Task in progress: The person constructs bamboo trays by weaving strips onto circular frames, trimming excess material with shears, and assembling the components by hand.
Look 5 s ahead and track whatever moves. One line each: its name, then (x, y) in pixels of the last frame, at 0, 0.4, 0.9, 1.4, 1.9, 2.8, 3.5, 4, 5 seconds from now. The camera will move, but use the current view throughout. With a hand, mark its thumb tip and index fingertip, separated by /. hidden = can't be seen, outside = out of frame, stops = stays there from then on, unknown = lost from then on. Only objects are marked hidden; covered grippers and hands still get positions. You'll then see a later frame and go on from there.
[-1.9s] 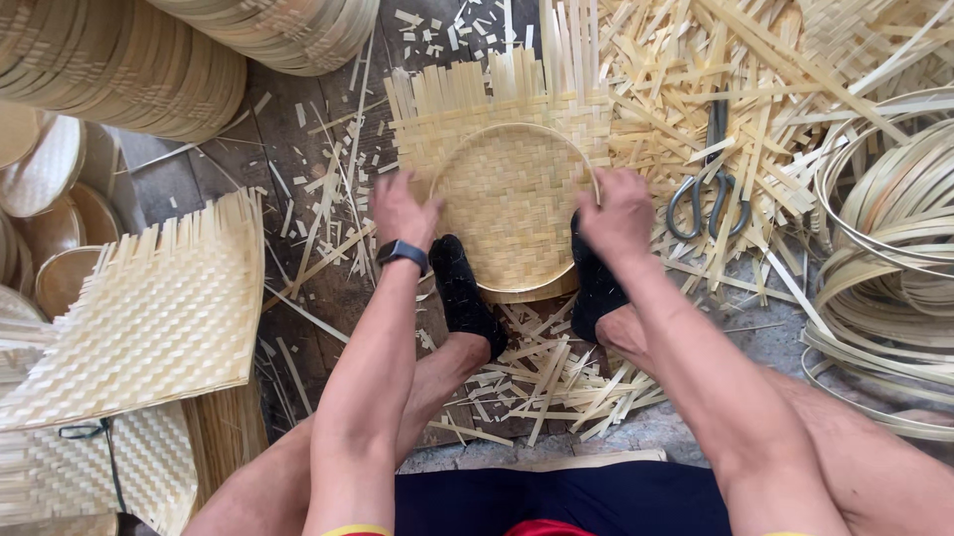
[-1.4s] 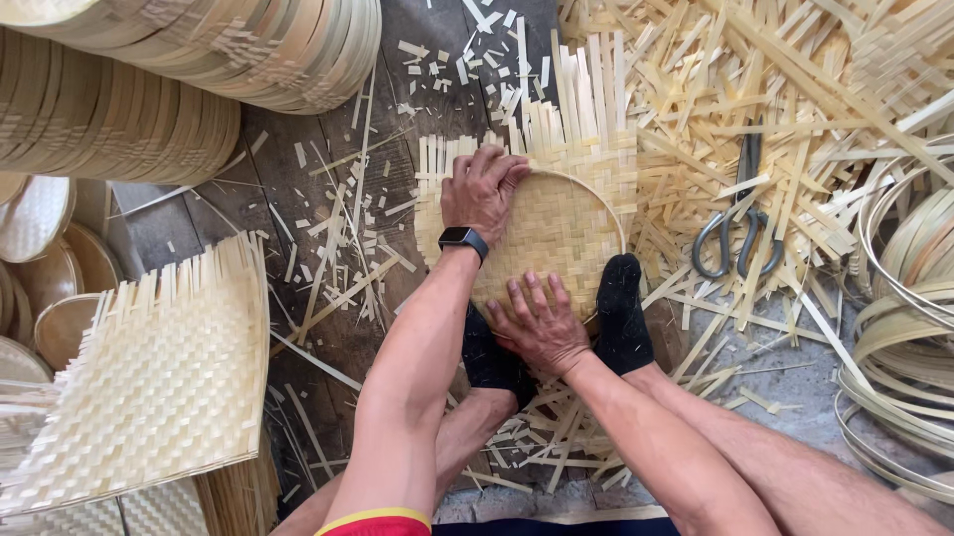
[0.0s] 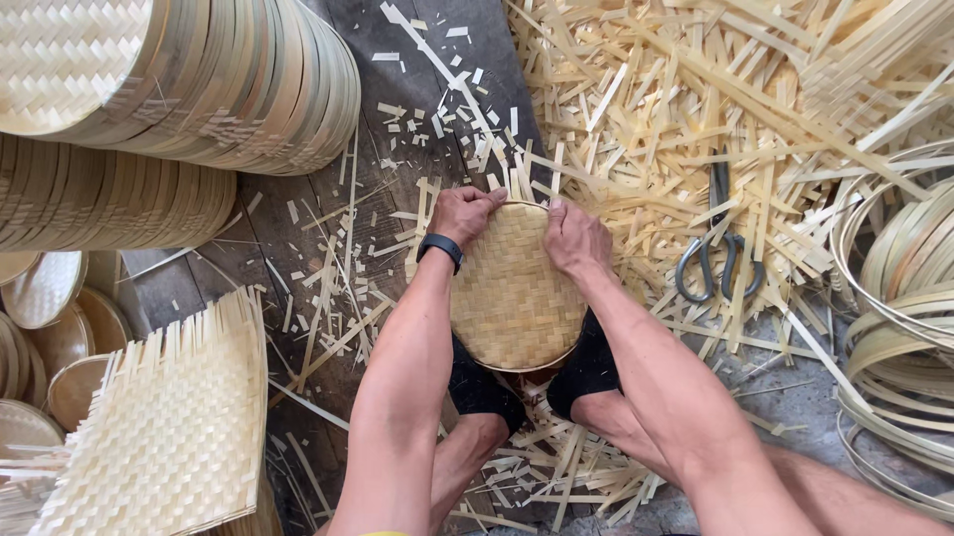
round woven bamboo tray with hoop rim: (516, 286) (522, 290) (522, 297) (524, 286) (529, 292) (519, 269) (535, 291) (541, 289) (549, 307)
round wooden mold with block handle: hidden hidden hidden hidden hidden (527, 282) (535, 288) (542, 285) (548, 303)
metal shears: (720, 246) (720, 246) (720, 246) (720, 246) (720, 246) (720, 246) (720, 221) (712, 264) (652, 295)
left hand: (505, 192)/(491, 213) (499, 189)/(474, 188) (430, 243)/(445, 259) (427, 234)/(442, 264) (412, 329)/(409, 327) (391, 292)/(414, 289) (595, 297)/(491, 254) (574, 320)/(502, 256) (591, 318)/(530, 258)
right hand: (557, 198)/(556, 226) (515, 182)/(512, 181) (432, 244)/(464, 225) (510, 206)/(523, 186) (777, 354)/(790, 321) (673, 236)/(637, 238) (701, 270)/(726, 248) (690, 302)/(693, 295) (658, 308)/(685, 302)

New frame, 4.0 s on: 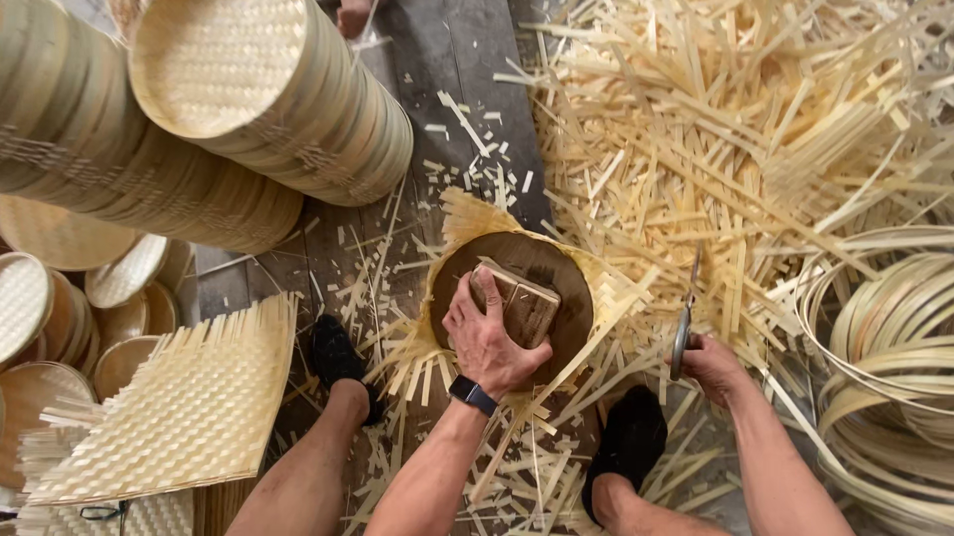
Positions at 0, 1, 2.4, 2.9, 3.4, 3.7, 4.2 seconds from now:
round woven bamboo tray with hoop rim: (511, 305) (524, 332) (526, 342) stops
round wooden mold with block handle: (514, 305) (525, 330) (529, 341) stops
metal shears: (686, 320) (625, 340) (640, 340) (626, 331) (615, 347) (624, 342) (629, 331)
left hand: (543, 345)/(480, 271) (563, 350)/(513, 288) (557, 373)/(534, 300) (566, 364)/(510, 296) (540, 311)/(515, 295) (563, 348)/(480, 307) (554, 376)/(511, 299)
right hand: (665, 355)/(669, 350) (630, 353)/(658, 352) (645, 337)/(653, 302) (643, 333)/(654, 317) (628, 366)/(653, 330) (625, 333)/(655, 317) (635, 343)/(667, 339)

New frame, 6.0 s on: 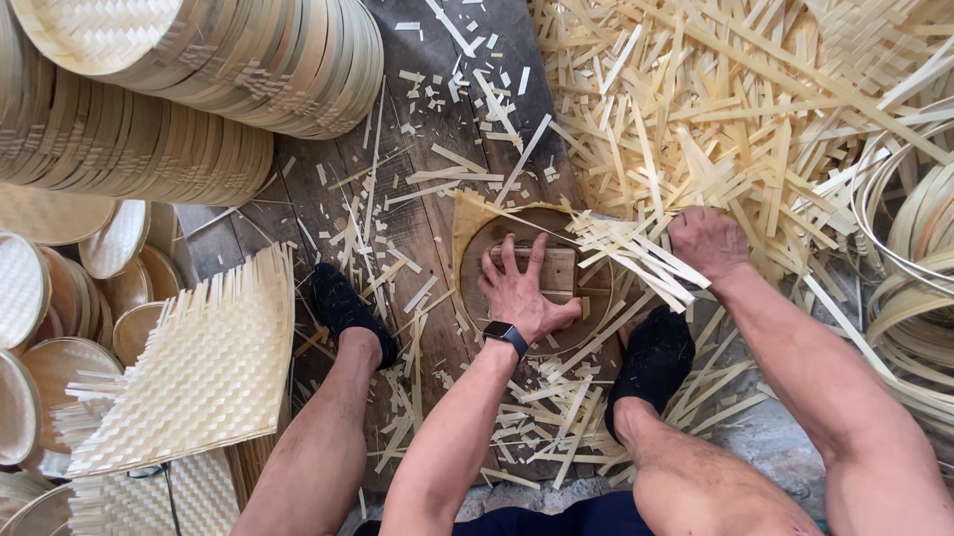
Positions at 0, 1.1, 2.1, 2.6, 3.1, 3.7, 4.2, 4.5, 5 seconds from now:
round woven bamboo tray with hoop rim: (534, 280) (537, 285) (530, 286) (531, 290) (531, 290) (532, 286) (528, 273) (529, 274) (514, 284)
round wooden mold with block handle: (538, 277) (537, 282) (532, 286) (533, 293) (535, 294) (539, 289) (533, 273) (534, 272) (517, 287)
metal shears: (644, 238) (630, 240) (595, 219) (592, 225) (687, 179) (736, 252) (747, 198) (754, 142) outside
pile of bamboo offcuts: (708, 97) (708, 97) (708, 97) (708, 97) (708, 97) (708, 97) outside outside outside
left hand: (576, 309)/(542, 235) (583, 292)/(520, 238) (559, 336)/(563, 260) (541, 349)/(568, 281) (541, 343)/(571, 283) (552, 331)/(572, 274) (548, 315)/(559, 270) (547, 315)/(555, 275) (539, 301)/(537, 295)
right hand: (690, 221)/(708, 223) (652, 238)/(659, 210) (642, 223)/(646, 209) (649, 207)/(637, 205) (695, 184)/(718, 187) (711, 277)/(746, 270) (721, 206)/(755, 218) (726, 150)/(751, 155) outside

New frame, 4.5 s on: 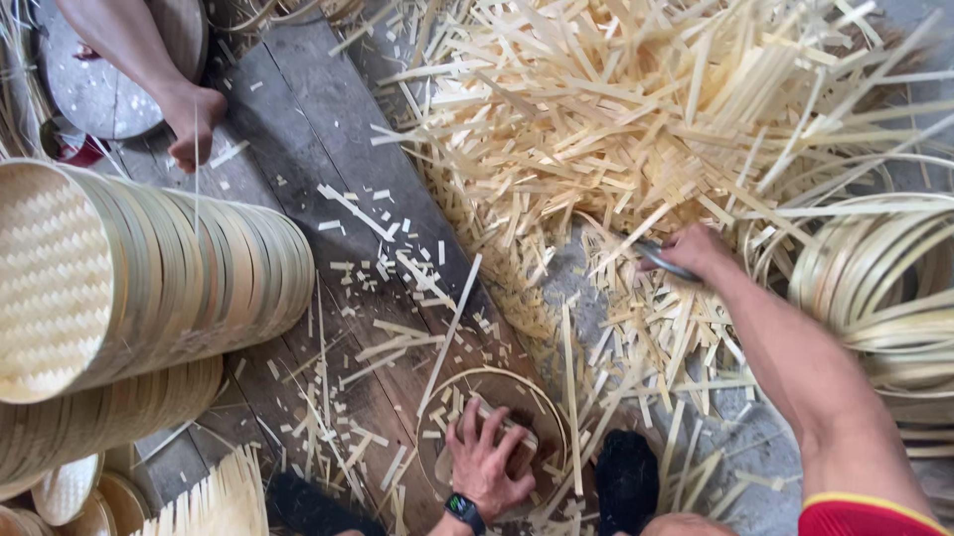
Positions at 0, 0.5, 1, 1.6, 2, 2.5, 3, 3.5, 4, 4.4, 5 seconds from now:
round woven bamboo tray with hoop rim: (493, 439) (485, 441) (498, 439) (513, 451) (526, 449) (519, 439) (524, 448) (513, 398) (506, 401) (492, 398) (488, 464)
round wooden mold with block handle: (496, 441) (488, 448) (502, 447) (517, 483) (517, 483) (517, 483) (517, 483) (505, 419) (498, 419) (490, 413) outside
metal shears: (659, 258) (726, 31) (659, 290) (684, 371) stops
pile of bamboo offcuts: (626, 112) (654, 35) (667, 380) stops
left hand: (523, 478)/(519, 435) (514, 453)/(510, 447) (542, 473)/(526, 415) (497, 373)/(483, 362) (533, 367)/(519, 365) (444, 408)/(441, 409) (448, 422)/(447, 425) (489, 458)/(494, 451) (515, 468)/(517, 462) (487, 474)/(456, 454) (466, 475)/(459, 456)
right hand: (638, 266)/(661, 262) (736, 53)/(764, 42) (646, 298)/(675, 296) (585, 400)/(587, 381) (579, 398)/(585, 400) (584, 412)/(589, 405) (585, 414)/(586, 409) (579, 410)/(587, 418) (574, 429)/(570, 421) (572, 413)/(583, 372) (522, 453)/(507, 447)

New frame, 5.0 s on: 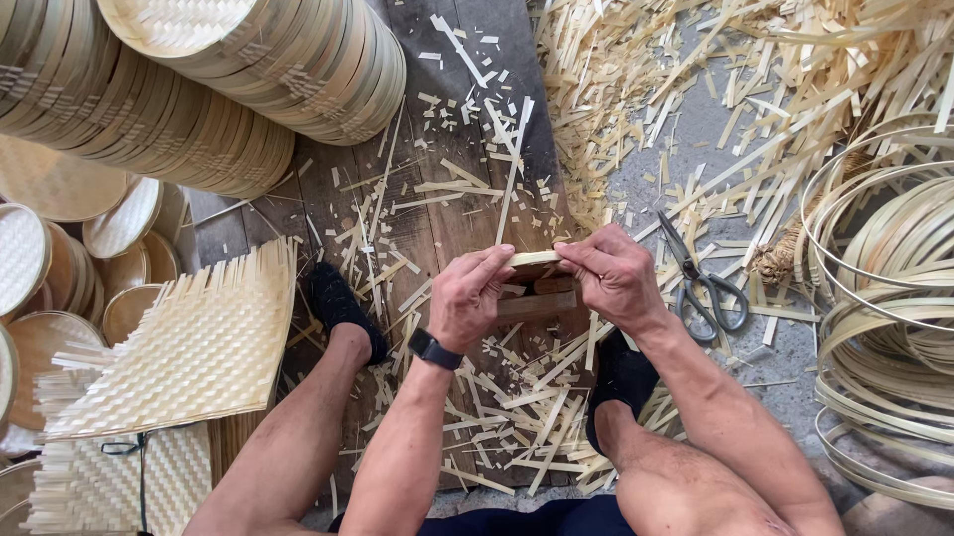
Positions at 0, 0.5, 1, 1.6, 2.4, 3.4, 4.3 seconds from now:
round woven bamboo tray with hoop rim: (532, 262) (526, 240) (558, 249) (497, 258) (503, 279) outside outside
round wooden mold with block handle: (534, 295) (529, 281) (570, 280) (559, 297) (542, 279) stops
left hand: (508, 268)/(512, 245) (493, 253)/(481, 227) (537, 290)/(529, 254) (445, 253)/(446, 230) (437, 225)/(438, 223) (321, 67)/(332, 55) (214, 45)/(199, 1)
right hand: (563, 264)/(556, 250) (568, 273)/(603, 228) (560, 273)/(537, 273) (593, 300)/(563, 294) (632, 307)/(629, 301) (612, 329)/(619, 314) (609, 328)/(618, 313)

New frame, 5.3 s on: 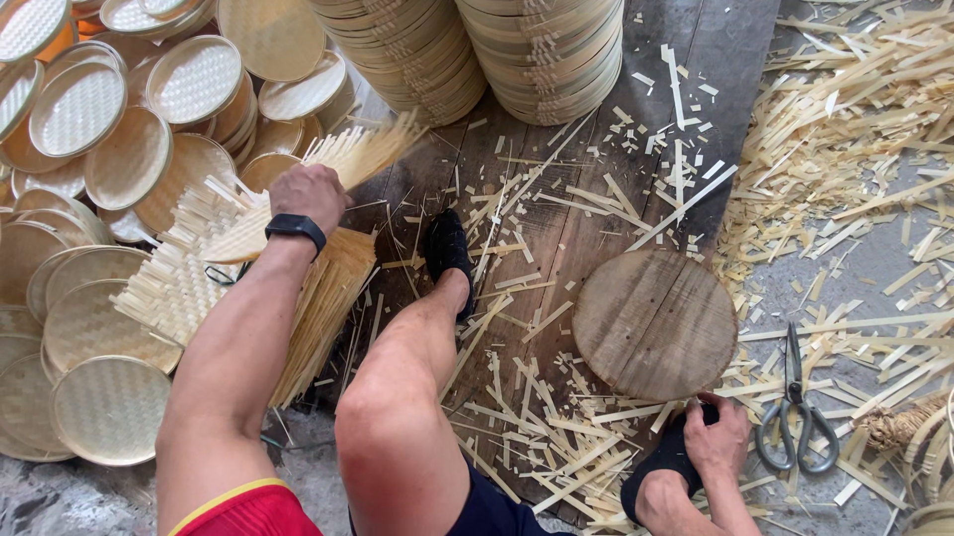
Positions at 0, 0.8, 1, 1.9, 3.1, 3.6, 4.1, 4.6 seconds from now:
square woven bamboo mat: (320, 182) (347, 218) (369, 177) (676, 325) (664, 294) (671, 301) (661, 315) (661, 315)
thin bamboo hoop: hidden hidden hidden hidden hidden outside outside (783, 366)
left hand: (340, 190)/(335, 193) (377, 251)/(371, 257) (361, 179)/(360, 182) (589, 306)/(574, 292) (616, 386)/(672, 345) (623, 394)/(677, 348) (722, 298)/(715, 277) (641, 249)/(648, 295)
right hand: (692, 403)/(705, 396) (701, 414)/(712, 405) (700, 415)/(710, 407) (747, 381)/(750, 380) (733, 358)/(741, 354) outside outside outside/(936, 381)

